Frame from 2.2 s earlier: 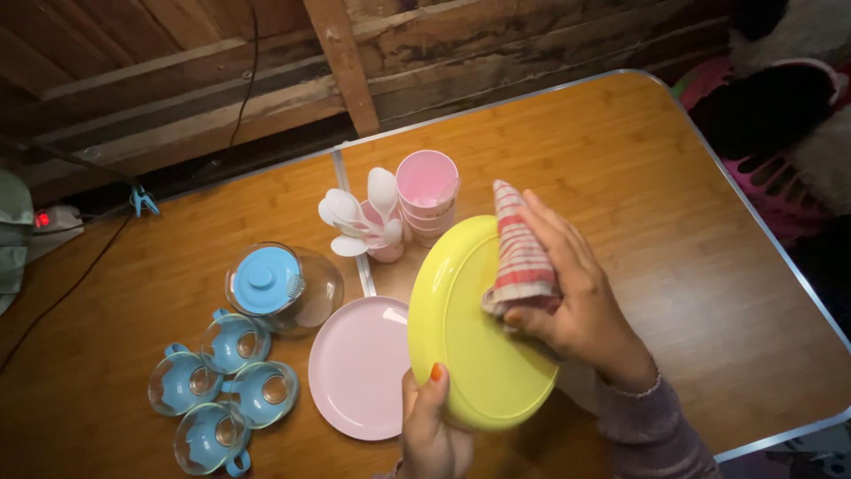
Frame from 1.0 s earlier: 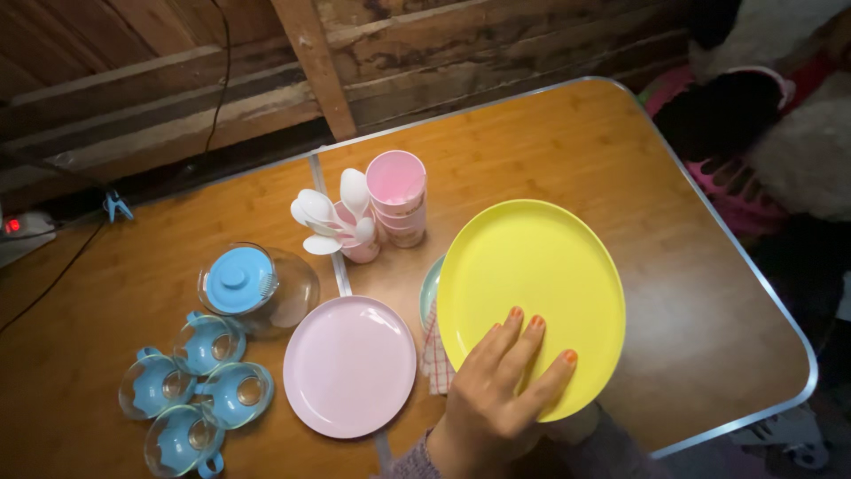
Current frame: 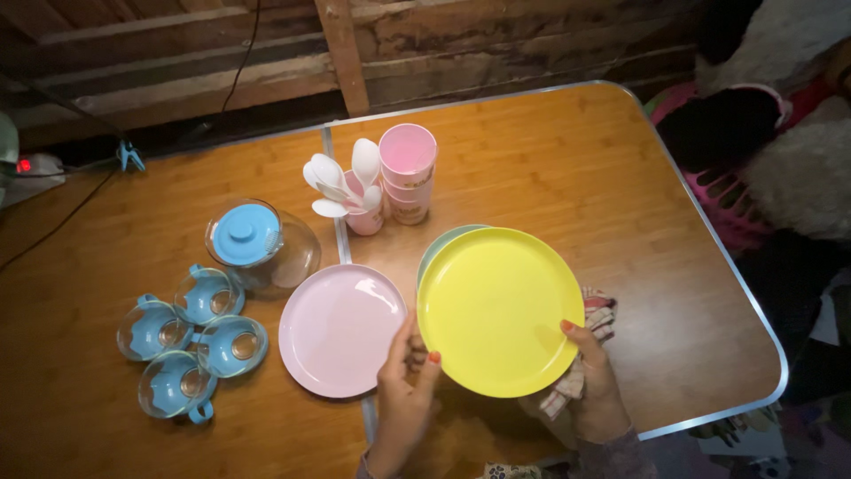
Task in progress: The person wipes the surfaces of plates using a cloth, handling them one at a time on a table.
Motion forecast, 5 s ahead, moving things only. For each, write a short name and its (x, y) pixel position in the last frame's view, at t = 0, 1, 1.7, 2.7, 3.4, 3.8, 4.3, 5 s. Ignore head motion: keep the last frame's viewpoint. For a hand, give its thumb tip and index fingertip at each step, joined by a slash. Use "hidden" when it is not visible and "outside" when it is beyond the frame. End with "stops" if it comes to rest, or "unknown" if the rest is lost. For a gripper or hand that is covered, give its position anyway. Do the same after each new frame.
yellow plastic plate: (500, 311) (455, 334) (362, 341) (357, 342) (335, 343) stops
mint green plastic plate: (441, 247) (441, 247) (441, 247) (441, 247) (441, 247) (441, 247) (476, 285) (432, 273)
red and white checked cloth: (578, 355) (571, 353) (477, 362) (440, 373) (564, 300) (566, 309) (575, 316) (531, 250)
left hand: (439, 353)/(418, 309) (383, 371)/(373, 330) (317, 399)/(299, 372) (319, 398)/(294, 372) (371, 380)/(346, 354) (424, 311)/(402, 299) (418, 299)/(415, 293) (418, 277)/(413, 253)
right hand: (567, 323)/(541, 310) (580, 341)/(564, 324) (483, 334)/(446, 319) (436, 351)/(417, 328) (586, 283)/(571, 253) (589, 294)/(570, 269) (603, 300)/(588, 277) (519, 271)/(543, 240)

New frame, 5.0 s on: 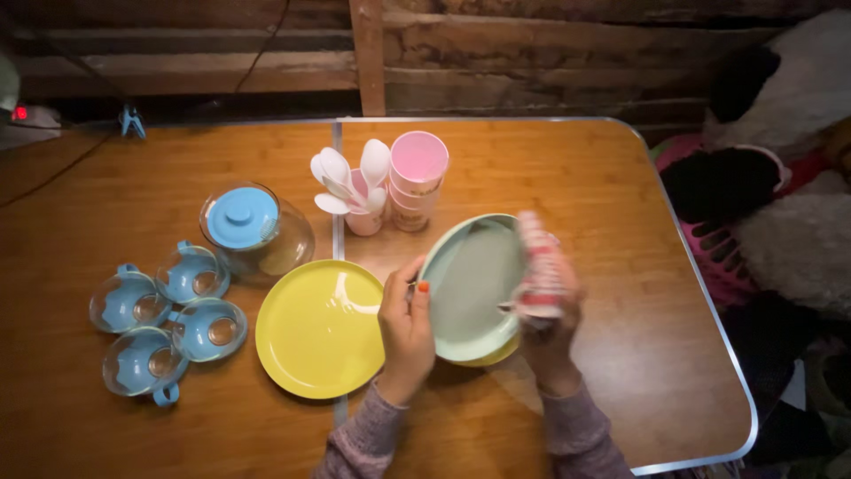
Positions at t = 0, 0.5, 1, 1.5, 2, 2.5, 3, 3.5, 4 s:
mint green plastic plate: (476, 289) (479, 278) (462, 261) (467, 272) (458, 273) (454, 262) (477, 259) (479, 262) (444, 260)
red and white checked cloth: (539, 274) (469, 301) (556, 288) (452, 297) (494, 315) (536, 269) (504, 315) (510, 306) (596, 276)
left hand: (422, 283)/(420, 258) (415, 269)/(425, 248) (401, 252)/(405, 227) (404, 257)/(415, 236) (404, 262)/(411, 237) (409, 266)/(407, 237) (438, 291)/(428, 260) (435, 314)/(422, 281) (376, 260)/(388, 237)
right hand: (522, 292)/(552, 266) (449, 325)/(438, 306) (537, 270)/(527, 247) (427, 331)/(421, 304) (468, 357)/(454, 328) (506, 294)/(499, 259) (489, 333)/(469, 309) (473, 331)/(451, 304) (490, 330)/(480, 288)

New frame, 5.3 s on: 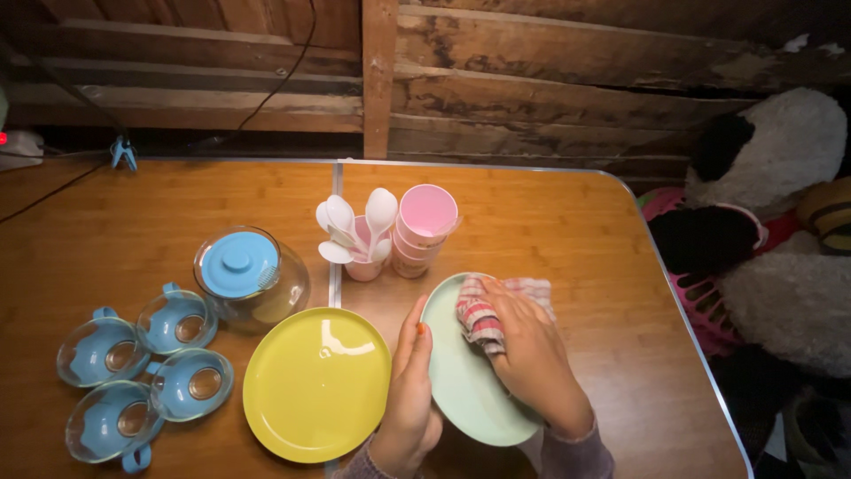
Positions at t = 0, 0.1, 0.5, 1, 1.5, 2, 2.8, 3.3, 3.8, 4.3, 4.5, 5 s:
mint green plastic plate: (484, 359) (484, 360) (481, 362) (469, 345) (479, 364) (480, 356) (488, 357) (487, 360) (482, 354) (480, 354) (489, 364) (480, 362)
red and white checked cloth: (497, 310) (502, 312) (471, 344) (458, 359) (492, 312) (467, 349) (474, 339) (489, 324) (466, 383) (467, 363) (479, 339) (491, 330)
left hand: (423, 326)/(432, 295) (420, 328)/(431, 296) (410, 320)/(429, 289) (392, 312)/(418, 280) (411, 319)/(436, 288) (401, 317)/(424, 287) (415, 323)/(433, 288) (416, 327)/(432, 293) (403, 324)/(425, 291) (405, 325)/(423, 290) (416, 328)/(435, 296) (415, 331)/(431, 294)
right hand: (484, 335)/(479, 285) (490, 338)/(487, 290) (479, 394)/(435, 328) (439, 424)/(414, 356) (456, 361)/(462, 290) (447, 404)/(425, 338) (451, 397)/(437, 322) (471, 366)/(469, 296) (460, 434)/(435, 372) (448, 416)/(433, 362) (460, 378)/(454, 324) (479, 364)/(474, 307)

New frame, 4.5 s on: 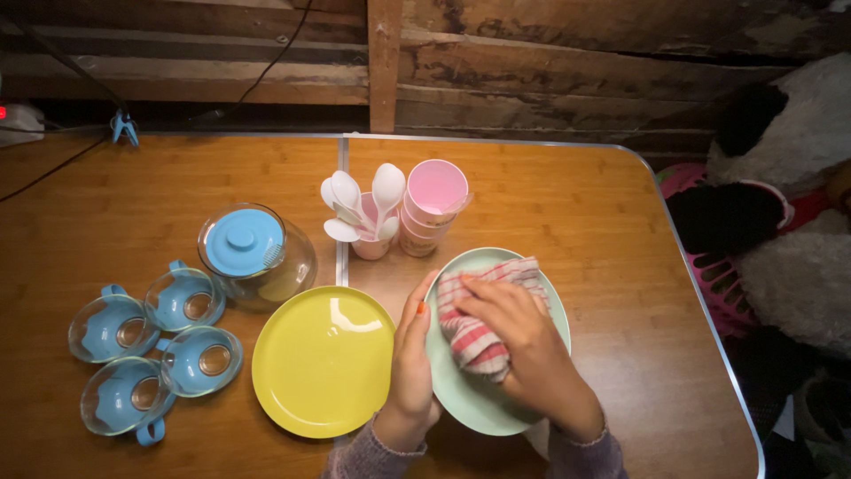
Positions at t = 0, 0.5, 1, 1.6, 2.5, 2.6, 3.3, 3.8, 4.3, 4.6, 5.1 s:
mint green plastic plate: (496, 342) (487, 340) (490, 334) (498, 347) (474, 326) (476, 330) (467, 331) (460, 319) (469, 329) (470, 329) (495, 344)
red and white checked cloth: (487, 317) (499, 308) (482, 358) (495, 315) (460, 348) (461, 343) (511, 307) (553, 359) (492, 294) (463, 338) (479, 329)
left hand: (422, 306)/(442, 273) (421, 308)/(437, 271) (411, 303)/(434, 269) (450, 323)/(458, 280) (411, 308)/(424, 267) (415, 308)/(428, 269) (442, 328)/(440, 278) (386, 296)/(402, 259) (408, 303)/(424, 264) (395, 293)/(420, 262) (420, 300)/(445, 269)
right hand: (467, 356)/(461, 301) (486, 342)/(481, 284) (468, 415)/(436, 366) (476, 331)/(478, 288) (439, 386)/(425, 339) (440, 376)/(432, 328) (510, 322)/(501, 289) (548, 352)/(539, 316) (438, 358)/(465, 265) (450, 402)/(417, 325) (459, 375)/(453, 304)

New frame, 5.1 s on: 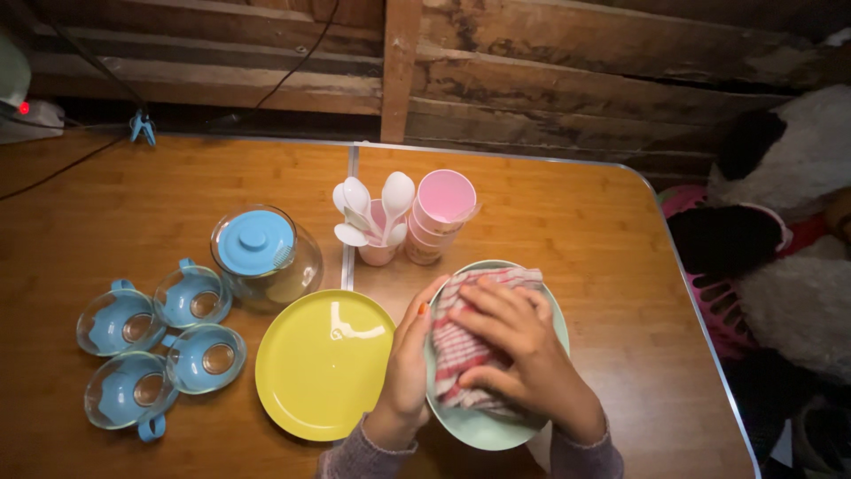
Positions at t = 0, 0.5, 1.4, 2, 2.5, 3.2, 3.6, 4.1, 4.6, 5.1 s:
mint green plastic plate: (496, 354) (482, 347) (488, 351) (481, 344) (474, 339) (483, 349) (480, 347) (479, 341) (484, 347) (480, 349)
red and white checked cloth: (481, 338) (479, 342) (479, 312) (460, 335) (452, 361) (484, 308) (473, 319) (455, 368) (469, 327) (484, 313)
left hand: (424, 308)/(450, 279) (407, 302)/(433, 275) (421, 307)/(446, 278) (406, 300)/(434, 272) (399, 297)/(427, 268) (419, 307)/(439, 275) (409, 306)/(433, 275) (402, 304)/(430, 275) (411, 308)/(435, 277) (414, 311)/(436, 280)
right hand: (460, 383)/(457, 313) (459, 364)/(478, 287) (473, 346)/(472, 292) (470, 384)/(437, 316) (460, 401)/(424, 354) (475, 342)/(479, 279) (480, 368)/(464, 297) (469, 416)/(432, 359) (470, 373)/(457, 305) (478, 351)/(481, 283)

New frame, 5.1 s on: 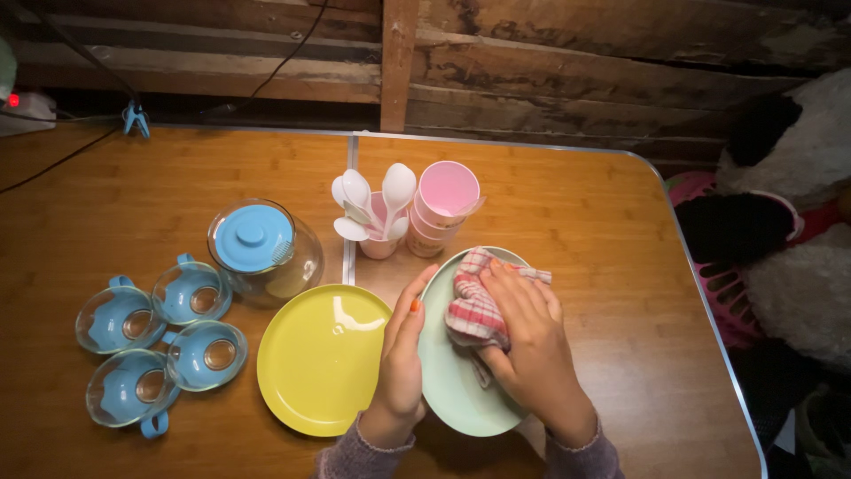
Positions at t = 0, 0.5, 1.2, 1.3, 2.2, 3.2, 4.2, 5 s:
mint green plastic plate: (484, 341) (480, 333) (487, 336) (486, 340) (466, 315) (466, 309) (485, 346) (463, 318)
red and white checked cloth: (488, 303) (456, 363) (476, 321) (488, 309) (457, 336) (472, 306) (502, 299) (458, 341)
left hand: (417, 301)/(438, 270) (405, 298)/(430, 266) (414, 303)/(435, 268) (418, 307)/(435, 270) (394, 312)/(403, 264) (400, 336)/(402, 278) (457, 339)/(452, 278) (414, 318)/(413, 268)
right hand: (482, 342)/(485, 273) (480, 413)/(437, 351) (475, 366)/(464, 294) (486, 350)/(481, 280) (457, 376)/(445, 312) (456, 338)/(467, 276) (496, 304)/(517, 258) (468, 375)/(447, 305)

